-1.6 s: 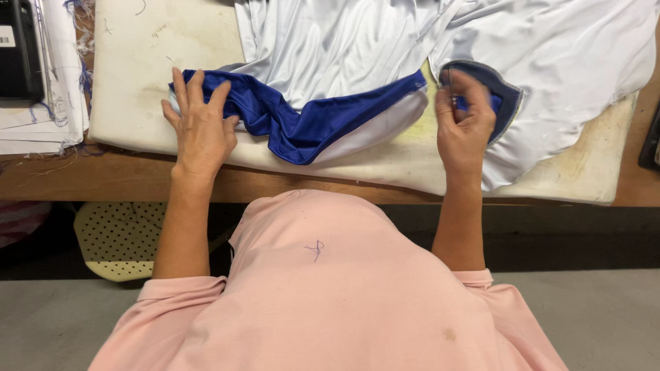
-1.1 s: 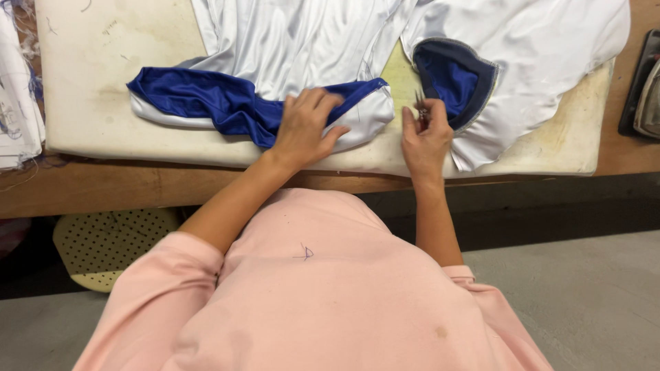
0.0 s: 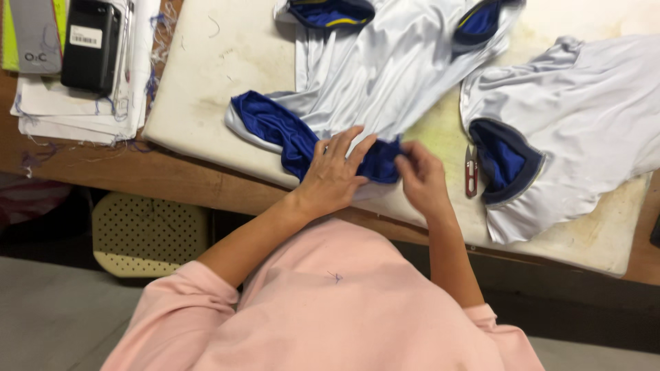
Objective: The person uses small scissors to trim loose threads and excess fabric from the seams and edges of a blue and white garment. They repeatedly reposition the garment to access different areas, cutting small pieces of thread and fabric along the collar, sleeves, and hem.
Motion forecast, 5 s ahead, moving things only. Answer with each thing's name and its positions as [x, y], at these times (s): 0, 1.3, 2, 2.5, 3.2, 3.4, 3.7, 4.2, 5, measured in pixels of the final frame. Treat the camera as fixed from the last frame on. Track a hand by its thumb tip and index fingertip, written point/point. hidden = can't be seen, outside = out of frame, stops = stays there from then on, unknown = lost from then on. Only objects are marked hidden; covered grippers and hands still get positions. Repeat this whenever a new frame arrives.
blue jersey with white inside and yellow-striped cuffs: [361, 82] [409, 143] [386, 134] [402, 100] [448, 141] [477, 181] [351, 98] [331, 64] [324, 95]
small red-handled thread snips: [471, 172] [471, 172] [471, 172] [471, 172] [471, 172] [471, 172] [471, 172] [471, 172] [396, 157]
left hand: [359, 180]/[366, 143] [415, 253]/[410, 239] [335, 73]/[337, 73] [268, 75]/[295, 65] [388, 120]/[410, 125] [391, 125]/[409, 129] [313, 88]/[337, 89] [243, 89]/[279, 89] [339, 200]/[350, 133]
right hand: [395, 158]/[395, 154] [442, 58]/[440, 41] [393, 159]/[389, 142] [539, 97]/[554, 56] [386, 131]/[386, 124] [402, 127]/[403, 120] [485, 109]/[489, 100] unknown

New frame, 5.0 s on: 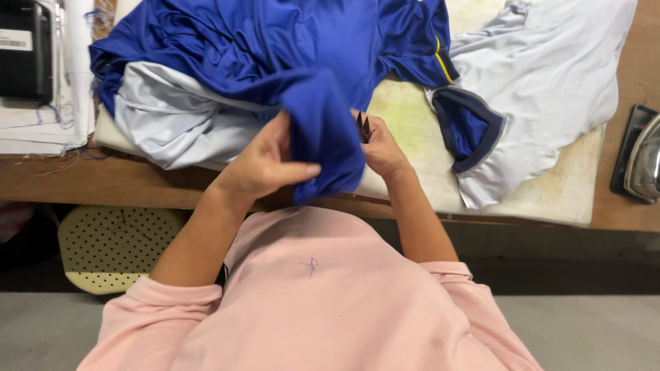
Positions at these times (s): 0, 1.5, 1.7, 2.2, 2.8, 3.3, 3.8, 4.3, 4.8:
blue jersey with white inside and yellow-striped cuffs: [284, 72] [294, 83] [298, 78] [284, 74] [306, 83] [298, 75] stops
small red-handled thread snips: [364, 129] [458, 84] [404, 129] [413, 125] [478, 100] [352, 149] [350, 156] [348, 148] [357, 137]
left hand: [310, 177]/[314, 108] [251, 127]/[249, 122] [244, 143]/[241, 137] [278, 176]/[293, 162] [288, 159]/[292, 157] [302, 149]/[304, 123] [313, 152]/[319, 144] [311, 144]/[315, 143] [310, 141]/[312, 141]
right hand: [354, 141]/[353, 119] [442, 78]/[448, 73] [383, 118]/[381, 118] [379, 125]/[381, 117] [463, 91]/[465, 90] [325, 144]/[324, 132] [321, 144]/[328, 139] [322, 135]/[330, 136] [326, 132]/[333, 133]

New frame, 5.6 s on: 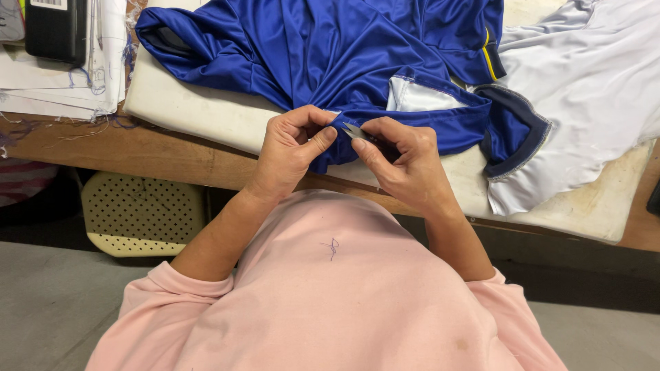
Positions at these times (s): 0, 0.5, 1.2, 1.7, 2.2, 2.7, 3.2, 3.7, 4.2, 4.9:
blue jersey with white inside and yellow-striped cuffs: [335, 62] [334, 63] [339, 64] [342, 66] [341, 65] [340, 65] [339, 66] [345, 67] [395, 99] [391, 102]
small red-handled thread snips: [369, 138] [372, 140] [374, 138] [387, 130] [400, 122] [375, 137] [364, 131] [494, 65] [526, 77] [575, 95]
left hand: [337, 131]/[342, 122] [336, 129]/[339, 121] [341, 137]/[345, 128] [328, 129]/[318, 132] [336, 144]/[351, 150] [331, 129]/[351, 114] [334, 129]/[353, 115] [331, 145]/[346, 116] [245, 119]/[254, 118] [292, 141]/[301, 136]
right hand: [357, 142]/[361, 137] [358, 139]/[362, 133] [347, 134]/[357, 121] [361, 144]/[371, 135] [383, 135]/[379, 142] [369, 139]/[375, 141] [366, 133]/[372, 137] [460, 83]/[477, 74] outside [541, 95]/[537, 107]

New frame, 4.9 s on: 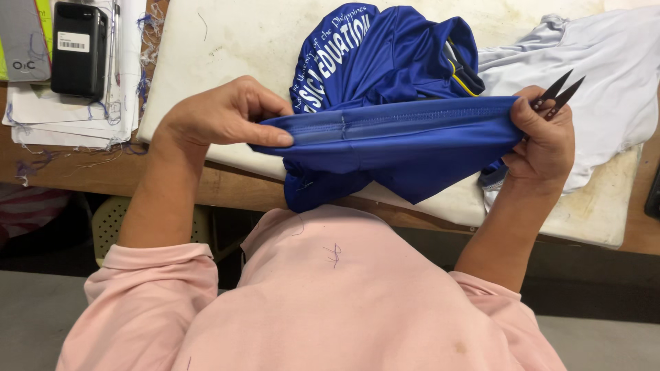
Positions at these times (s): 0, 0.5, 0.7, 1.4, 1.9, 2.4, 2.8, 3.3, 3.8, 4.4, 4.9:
blue jersey with white inside and yellow-striped cuffs: [382, 113] [389, 109] [377, 98] [417, 107] [440, 104] [430, 109] [439, 110] [450, 109] [445, 113] [446, 122] [448, 117]
small red-handled thread snips: [552, 98] [520, 100] [512, 107] [478, 136] [449, 161] [396, 158] [484, 147] [442, 104] [483, 146] [541, 97] [496, 112]
left hand: [290, 150]/[299, 147] [337, 117]/[347, 96] [289, 114]/[303, 90] [272, 89]/[288, 81] [297, 93]/[315, 82] [294, 115]/[310, 94] [368, 75]/[373, 16] [414, 91]/[410, 71] [409, 89]/[417, 70] [356, 112]/[366, 118] [360, 129]/[399, 92]
right hand: [520, 100]/[518, 111] [479, 91]/[495, 88] [365, 164]/[379, 138] [605, 108]/[611, 112] [414, 164]/[420, 169] [383, 159]/[382, 145] [465, 128]/[471, 121] [423, 98]/[431, 95] [450, 130]/[456, 122] [503, 84]/[502, 101] [405, 114]/[403, 98]

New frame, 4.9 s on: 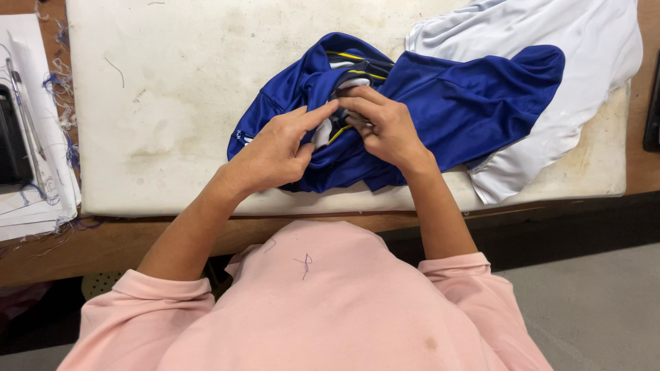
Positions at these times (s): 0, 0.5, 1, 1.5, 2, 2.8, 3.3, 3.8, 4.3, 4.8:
blue jersey with white inside and yellow-striped cuffs: [397, 113] [391, 114] [392, 117] [401, 160] [385, 141] [385, 141] [411, 134] [409, 131] [413, 132] [407, 132]
small red-handled thread snips: [441, 101] [405, 123] [471, 163] [429, 120] [397, 88] [434, 134] [369, 119] [345, 109] [347, 108] [432, 157]
left hand: [308, 149]/[337, 103] [326, 150]/[345, 130] [310, 207]/[321, 191] [283, 88]/[296, 78] [347, 77]/[348, 58] [320, 113]/[328, 59] [321, 107]/[322, 100] [328, 113]/[332, 104] [328, 113]/[334, 102] [305, 182]/[312, 180]
right hand: [353, 120]/[345, 105] [377, 128]/[375, 129] [438, 155]/[455, 164] [590, 237]/[595, 234] [374, 97]/[380, 62] [394, 108]/[396, 101] [330, 105]/[332, 102] [347, 110]/[346, 119] [352, 106]/[350, 113] [396, 158]/[406, 153]

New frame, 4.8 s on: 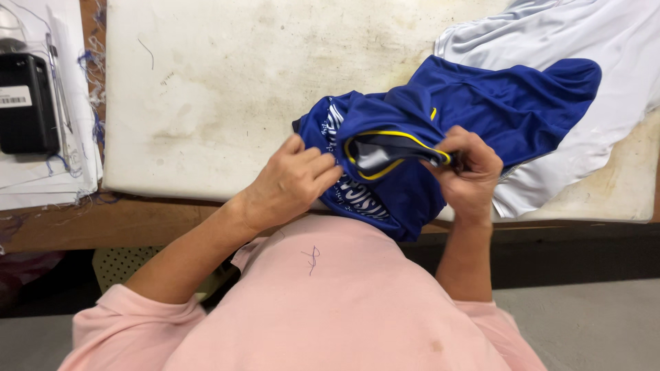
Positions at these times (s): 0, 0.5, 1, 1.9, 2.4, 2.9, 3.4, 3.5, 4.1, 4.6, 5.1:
blue jersey with white inside and yellow-striped cuffs: [433, 134] [420, 133] [437, 139] [352, 104] [367, 126] [365, 117] [368, 116] [370, 116] [367, 114] [366, 115] [362, 116]
small red-handled thread snips: [458, 162] [420, 185] [482, 155] [613, 93] [452, 132] [396, 148] [343, 159] [341, 161] [311, 157] [344, 143] [325, 153]
left hand: [324, 176]/[332, 175] [321, 161]/[321, 149] [290, 141]/[289, 133] [156, 115]/[180, 95] [260, 152]/[252, 133] [292, 155]/[294, 150] [296, 151]/[292, 155] [291, 149]/[287, 154] [294, 149]/[288, 152] [210, 135]/[207, 128] [293, 167]/[291, 172]
right hand: [419, 160]/[431, 156] [413, 195]/[418, 168] [515, 168]/[500, 151] [579, 80]/[569, 97] [428, 133]/[441, 110] [371, 140]/[374, 137] [328, 163]/[336, 152] [328, 161]/[336, 156] [308, 163]/[323, 160] [343, 141]/[346, 141] [327, 155]/[330, 154]

